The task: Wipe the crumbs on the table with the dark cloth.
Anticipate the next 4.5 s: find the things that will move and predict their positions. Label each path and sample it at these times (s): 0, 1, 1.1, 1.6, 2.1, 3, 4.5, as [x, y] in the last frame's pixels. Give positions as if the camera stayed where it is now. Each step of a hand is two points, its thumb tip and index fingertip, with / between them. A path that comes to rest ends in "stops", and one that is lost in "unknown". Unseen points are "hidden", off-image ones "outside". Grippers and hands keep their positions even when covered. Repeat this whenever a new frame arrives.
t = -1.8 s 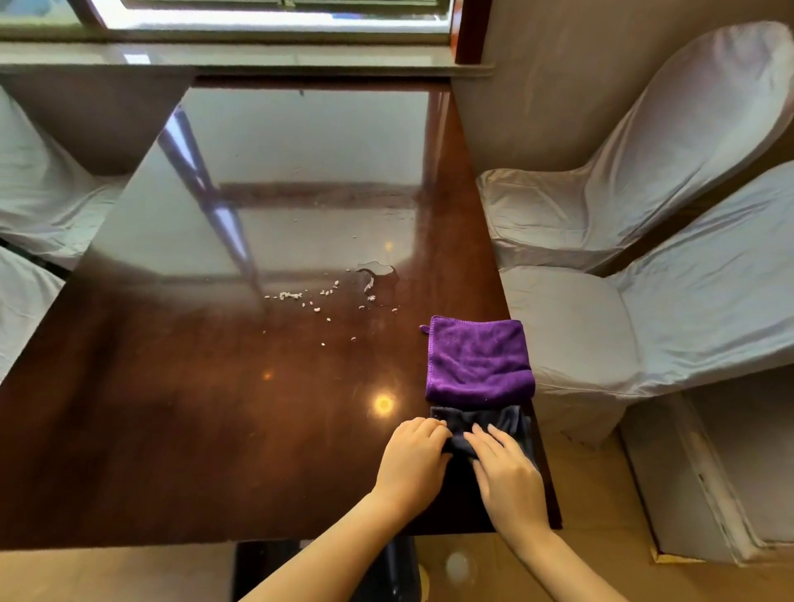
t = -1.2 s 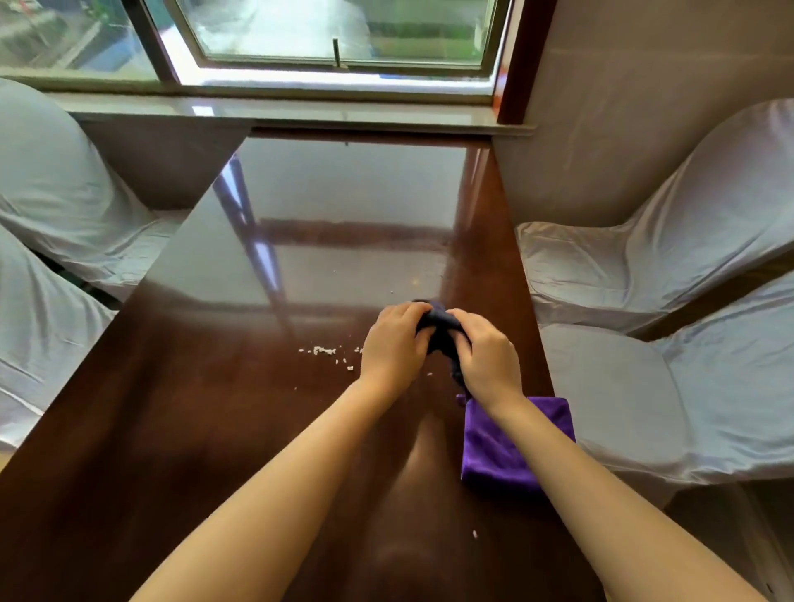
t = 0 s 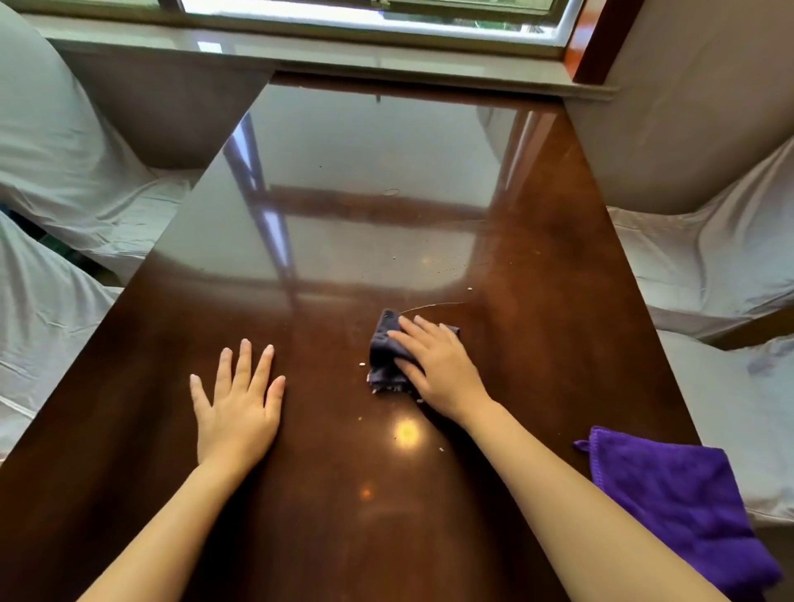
dark cloth: [397, 353] [424, 289] [396, 315] [410, 255] [348, 355] [473, 443] outside
white crumbs: [387, 389] [386, 460] [386, 460] [386, 460] [386, 460] [386, 460] hidden
left hand: [279, 380]/[265, 345] [280, 382]/[265, 350] [280, 383]/[266, 353] [280, 385]/[267, 357] [278, 382]/[266, 347] [285, 517]/[264, 461] [277, 562]/[264, 497]
right hand: [398, 357]/[392, 328] [430, 296]/[425, 274] [403, 332]/[398, 306] [414, 244]/[409, 226] [353, 371]/[343, 351] [478, 449]/[470, 421] outside

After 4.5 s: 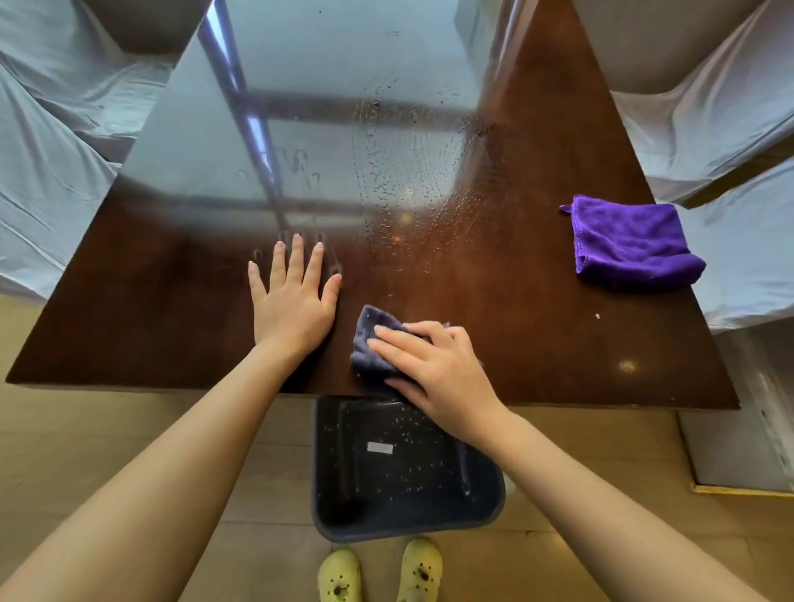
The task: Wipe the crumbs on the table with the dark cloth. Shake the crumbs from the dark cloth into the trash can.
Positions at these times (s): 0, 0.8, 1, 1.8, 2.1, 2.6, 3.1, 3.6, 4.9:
dark cloth: [382, 345] [547, 314] [552, 314] [434, 467] [432, 477] [424, 476] [412, 478] [404, 469] [400, 473]
left hand: [334, 276]/[315, 241] [334, 277]/[315, 242] [334, 277]/[315, 242] [334, 277]/[316, 244] [331, 320]/[335, 290] [405, 460]/[401, 457] [391, 456]/[396, 457] [386, 459]/[390, 456] [407, 449]/[408, 459]
right hand: [390, 374]/[375, 338] [555, 327]/[558, 291] [557, 315]/[554, 287] [436, 445]/[441, 428] [446, 447]/[432, 449] [440, 451]/[417, 457] [426, 442]/[428, 452] [423, 451]/[424, 440] [397, 474]/[398, 456]

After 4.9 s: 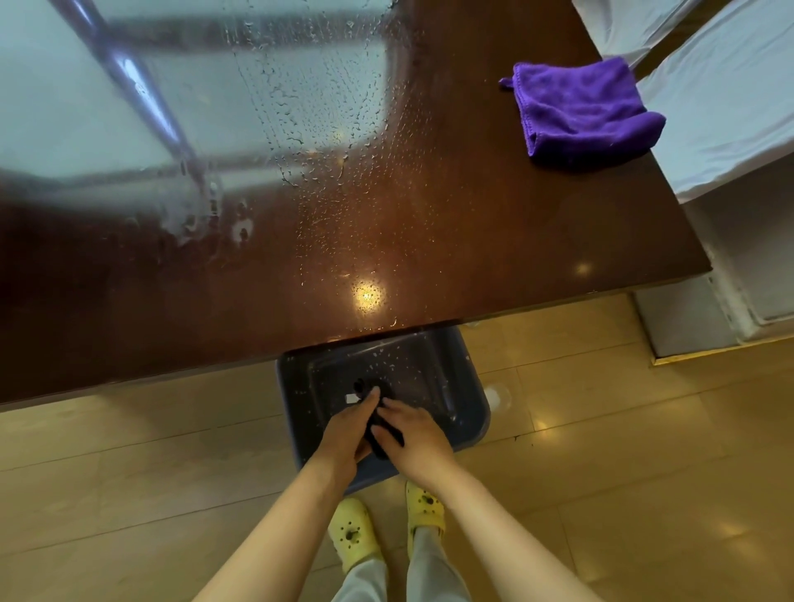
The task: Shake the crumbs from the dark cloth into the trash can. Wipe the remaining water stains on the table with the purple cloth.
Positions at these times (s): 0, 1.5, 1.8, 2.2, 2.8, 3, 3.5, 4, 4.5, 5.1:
dark cloth: [378, 420] [644, 181] [617, 196] stops
purple cloth: [583, 112] [583, 112] [578, 103] [549, 68] [483, 71] [463, 50] [348, 6] [390, 12] outside outside
left hand: [379, 394]/[383, 404] [605, 181]/[605, 164] [567, 145]/[572, 111] [500, 55]/[506, 55] [218, 23]/outside [174, 21]/outside [177, 32]/[149, 1] [179, 30]/[152, 3] [178, 33]/[152, 4] [171, 30]/[152, 4]
right hand: [374, 422]/[372, 403] [656, 171]/[659, 173] [606, 138]/[599, 93] [546, 86]/[551, 66] [427, 76]/[435, 30] [404, 39]/outside outside outside outside outside

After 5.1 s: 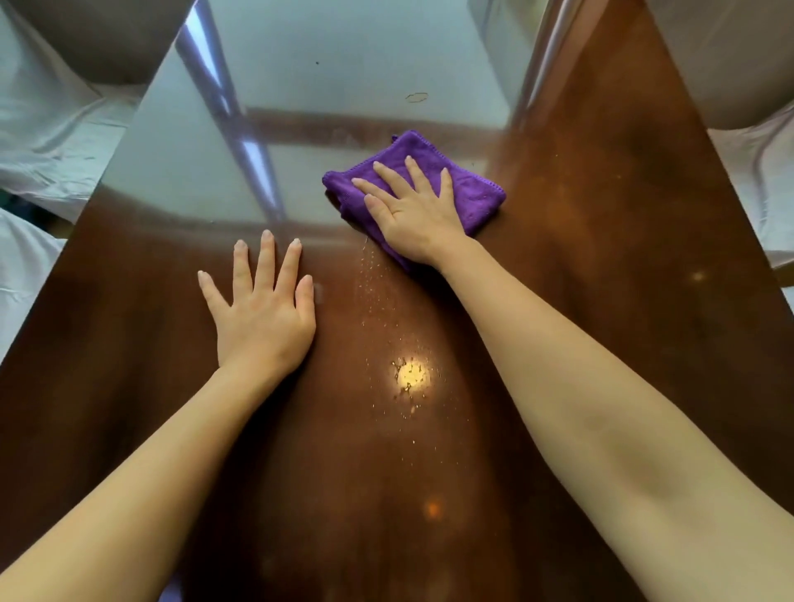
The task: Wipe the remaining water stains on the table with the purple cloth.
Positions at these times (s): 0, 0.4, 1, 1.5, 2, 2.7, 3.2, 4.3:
purple cloth: [413, 199] [412, 267] [417, 459] outside [510, 420] outside outside outside
left hand: [304, 280]/[291, 240] [303, 281]/[293, 241] [286, 398]/[273, 344] [298, 547]/[277, 476] [297, 564]/[278, 490] [297, 567]/[279, 491] [297, 575]/[277, 492] outside
right hand: [368, 196]/[356, 174] [364, 272]/[348, 243] [361, 490]/[338, 436] outside [444, 436]/[440, 375] outside outside/[526, 559] outside

